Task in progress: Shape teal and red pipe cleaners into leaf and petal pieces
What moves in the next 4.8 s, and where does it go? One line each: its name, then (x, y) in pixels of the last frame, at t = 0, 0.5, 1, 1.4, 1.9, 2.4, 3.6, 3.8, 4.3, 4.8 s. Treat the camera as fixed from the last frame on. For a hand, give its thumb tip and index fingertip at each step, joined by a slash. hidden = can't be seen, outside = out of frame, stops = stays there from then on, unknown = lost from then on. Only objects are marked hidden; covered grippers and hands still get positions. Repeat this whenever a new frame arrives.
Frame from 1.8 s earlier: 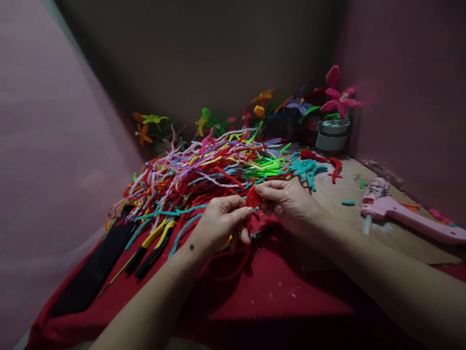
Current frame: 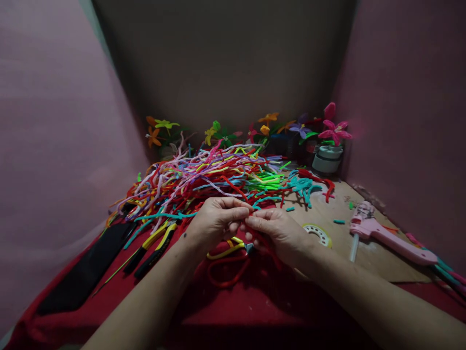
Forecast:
left hand: (250, 209)/(250, 212) (249, 210)/(248, 218) (256, 212)/(254, 221) (253, 210)/(251, 219) (255, 214)/(252, 223) (251, 203)/(251, 211) (254, 207)/(252, 207) (255, 206)/(254, 206) (257, 212)/(253, 214) (259, 213)/(254, 211)
right hand: (246, 219)/(242, 231) (244, 227)/(255, 240) (245, 222)/(254, 234) (246, 223)/(251, 229) (250, 225)/(252, 228) (251, 223)/(254, 227) (252, 218)/(258, 220) (253, 215)/(257, 216) (250, 216)/(255, 217) (249, 218)/(253, 228)

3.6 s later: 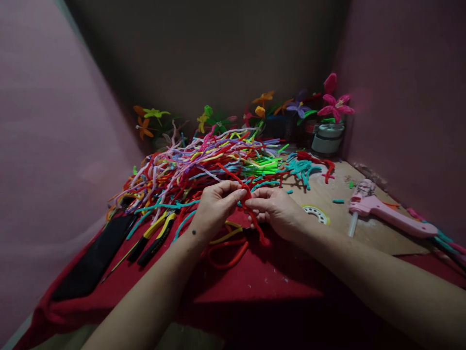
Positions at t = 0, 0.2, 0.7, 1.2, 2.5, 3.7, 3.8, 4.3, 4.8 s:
left hand: (248, 191)/(247, 192) (248, 190)/(249, 190) (251, 196)/(248, 198) (253, 197)/(248, 196) (251, 196)/(249, 202) (249, 194)/(248, 196) (251, 199)/(250, 199) (253, 201)/(249, 208) (249, 192)/(247, 199)
right hand: (246, 203)/(252, 204) (247, 200)/(252, 201) (244, 201)/(249, 202) (244, 203)/(248, 213) (246, 209)/(253, 215) (243, 212)/(254, 215) (242, 214)/(253, 216) (244, 212)/(252, 213) (245, 210)/(255, 214)

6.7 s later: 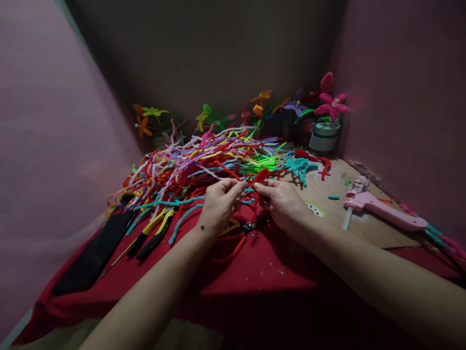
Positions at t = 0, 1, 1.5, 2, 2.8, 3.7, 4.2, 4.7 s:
red pipe cleaner: (257, 185) (273, 174) (266, 175) (263, 176) (255, 187) (257, 185) (246, 187) (242, 188)
scissors with yellow and red handles: hidden (244, 229) (237, 231) (227, 203) (241, 205) (229, 227) (224, 229) (224, 229)
left hand: (251, 187)/(248, 193) (255, 217)/(247, 223) (229, 233)/(231, 230) (224, 209)/(235, 192) (237, 213)/(244, 198) (226, 225)/(227, 222) (254, 183)/(251, 188) (246, 179)/(243, 184)
right hand: (251, 185)/(257, 191) (265, 172)/(273, 180) (264, 172)/(271, 175) (263, 174)/(268, 177) (255, 187)/(259, 189) (254, 185)/(254, 190) (246, 195)/(251, 205) (244, 194)/(242, 200)

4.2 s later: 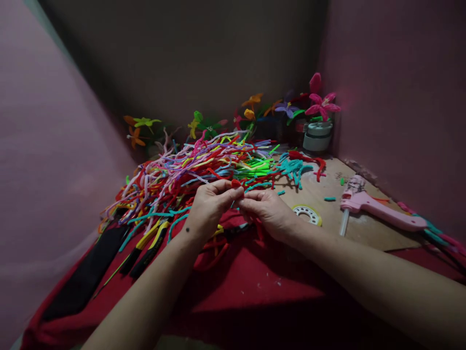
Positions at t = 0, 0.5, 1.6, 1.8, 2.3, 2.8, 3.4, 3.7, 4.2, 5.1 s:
red pipe cleaner: (240, 193) (236, 195) (284, 168) (306, 159) (310, 173) stops
red pipe cleaner: hidden hidden hidden hidden hidden hidden (222, 195) (214, 187) (225, 198) (189, 161)
left hand: (246, 191)/(243, 196) (237, 187)/(235, 192) (302, 160)/(298, 164) (319, 154)/(315, 157) (251, 153)/(250, 155) (205, 178)/(205, 171) (221, 192)/(220, 197) (212, 181)/(208, 194) (226, 204)/(227, 202) unknown
right hand: (238, 204)/(244, 214) (236, 204)/(234, 209) (220, 274)/(223, 271) (225, 273)/(223, 271) (223, 275)/(221, 273) (220, 270)/(219, 271) (222, 263)/(218, 267) (225, 232)/(222, 237) (235, 205)/(228, 200) (232, 207)/(227, 200)

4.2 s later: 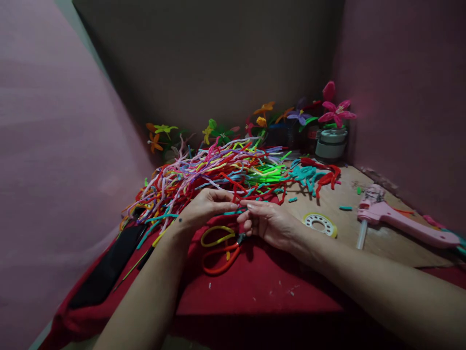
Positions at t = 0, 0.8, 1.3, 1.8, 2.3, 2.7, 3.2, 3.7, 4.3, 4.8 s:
red pipe cleaner: (239, 202) (208, 166) (184, 138) (267, 185) (231, 192) (224, 192) (239, 181) (241, 193) (251, 212) (234, 196)
right hand: (248, 210)/(241, 204) (245, 212)/(240, 204) (240, 206)/(234, 191) (265, 176)/(244, 187) (267, 176)/(250, 177) (266, 180)/(253, 176) (261, 195)/(259, 177) (255, 194)/(253, 200) (250, 207)/(246, 207) (256, 194)/(251, 195)

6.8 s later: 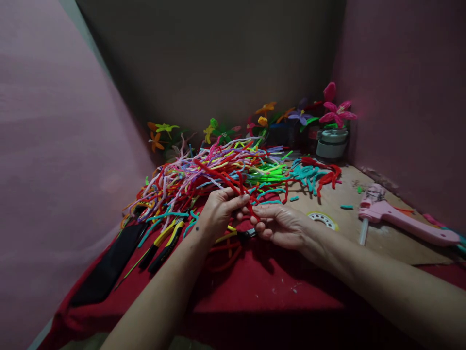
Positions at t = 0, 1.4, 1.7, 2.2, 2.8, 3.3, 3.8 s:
red pipe cleaner: (239, 191) (242, 192) (258, 186) (256, 189) (251, 198) (252, 193) (245, 205)
left hand: (251, 197)/(249, 201) (253, 197)/(249, 203) (270, 218)/(267, 224) (257, 209)/(255, 203) (253, 202)/(252, 200) (250, 198)/(248, 187) (243, 191)/(245, 200)
right hand: (253, 215)/(251, 212) (249, 210)/(254, 213) (258, 197)/(260, 199) (256, 201)/(258, 202) (253, 208)/(259, 211) (253, 205)/(261, 209) (249, 221)/(256, 224)

